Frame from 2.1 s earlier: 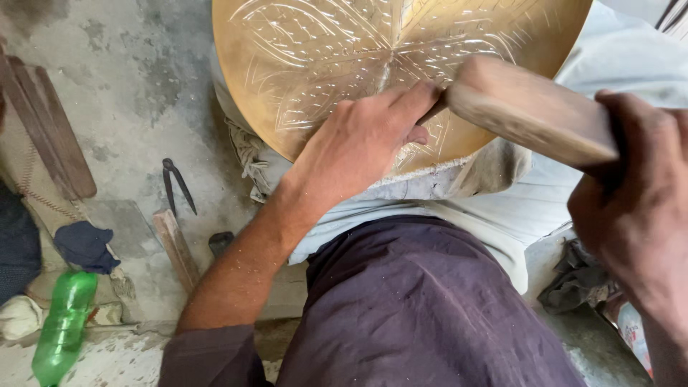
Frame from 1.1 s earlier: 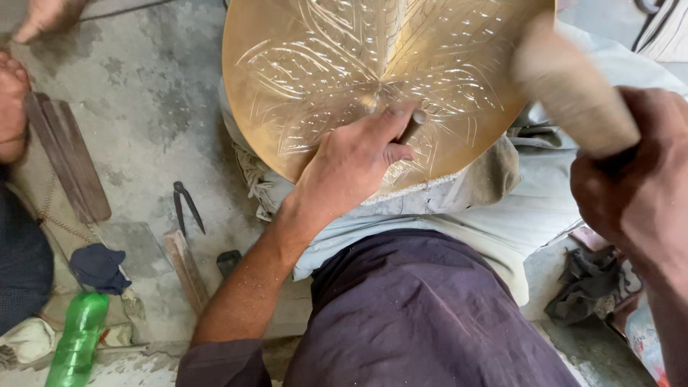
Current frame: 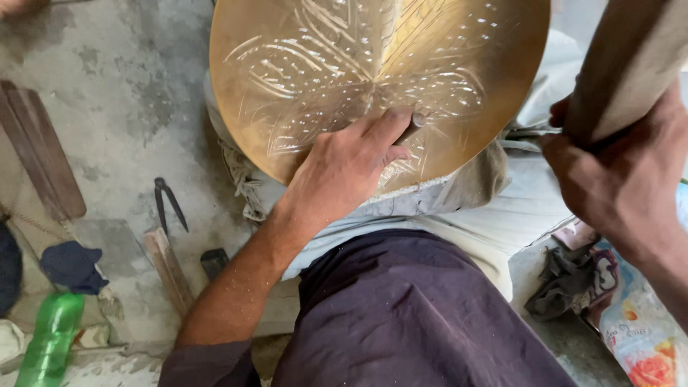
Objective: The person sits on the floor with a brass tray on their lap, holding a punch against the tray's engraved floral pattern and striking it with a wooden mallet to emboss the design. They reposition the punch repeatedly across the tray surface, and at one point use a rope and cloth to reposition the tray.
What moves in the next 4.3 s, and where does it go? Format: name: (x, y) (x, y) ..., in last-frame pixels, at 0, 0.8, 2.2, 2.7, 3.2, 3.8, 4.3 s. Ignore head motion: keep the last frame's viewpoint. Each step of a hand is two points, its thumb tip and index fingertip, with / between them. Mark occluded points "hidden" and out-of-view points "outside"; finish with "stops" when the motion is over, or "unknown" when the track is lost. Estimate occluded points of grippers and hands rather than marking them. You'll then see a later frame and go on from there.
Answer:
wooden mallet: (623, 75) (608, 68) (606, 60) (599, 58) (501, 85) (564, 60) (488, 76)
metal punch: (407, 129) (401, 125) (379, 131) (370, 133) (366, 144) (359, 140) (356, 140)
left hand: (406, 151)/(404, 113) (402, 150)/(396, 116) (393, 148)/(371, 118) (388, 151)/(366, 130) (386, 151)/(360, 125) (383, 151)/(356, 132) (379, 151)/(354, 132)
right hand: (571, 140)/(581, 94) (566, 119)/(571, 99) (571, 97)/(549, 56) (569, 91)/(550, 45) (561, 89)/(543, 48) (565, 105)/(536, 54) (560, 111)/(528, 50)

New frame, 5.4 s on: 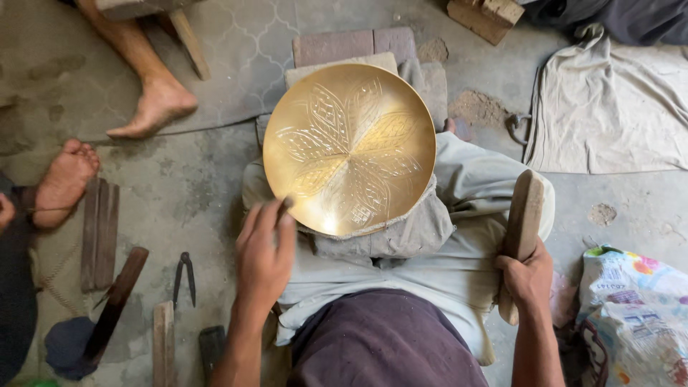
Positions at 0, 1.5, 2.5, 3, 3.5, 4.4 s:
wooden mallet: (520, 242) (484, 182) (408, 128) (410, 136) (410, 142) (413, 145)
metal punch: (284, 209) (336, 187) (342, 188) (346, 189) (350, 190) (352, 182)
left hand: (286, 216)/(283, 201) (352, 193)/(337, 183) (358, 192)/(346, 197) (359, 191)/(346, 188) (361, 192)/(347, 181) (363, 192)/(349, 181)
right hand: (500, 260)/(509, 242) (489, 210)/(499, 180) (420, 121)/(410, 99) (421, 126)/(414, 114) (440, 132)/(424, 110) (451, 141)/(437, 123)

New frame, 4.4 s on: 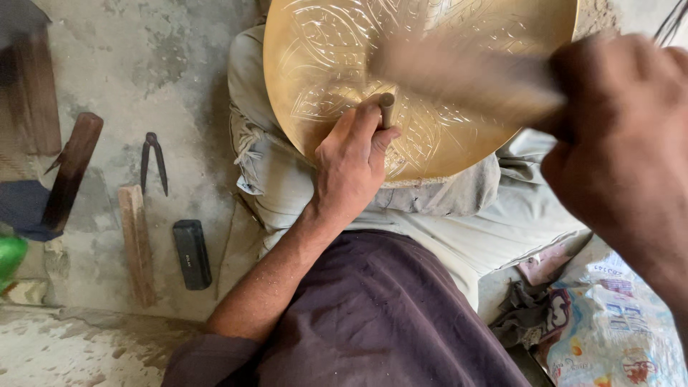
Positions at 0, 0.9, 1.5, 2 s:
wooden mallet: (505, 88) (507, 103) (505, 104) (539, 93)
metal punch: (386, 111) (392, 124) (397, 127) (410, 118)
left hand: (397, 128)/(383, 107) (401, 134)/(395, 103) (403, 138)/(403, 101) (404, 140)/(407, 107)
right hand: (569, 101)/(568, 66) (586, 136)/(569, 84) (575, 137)/(563, 83) (567, 136)/(564, 99)

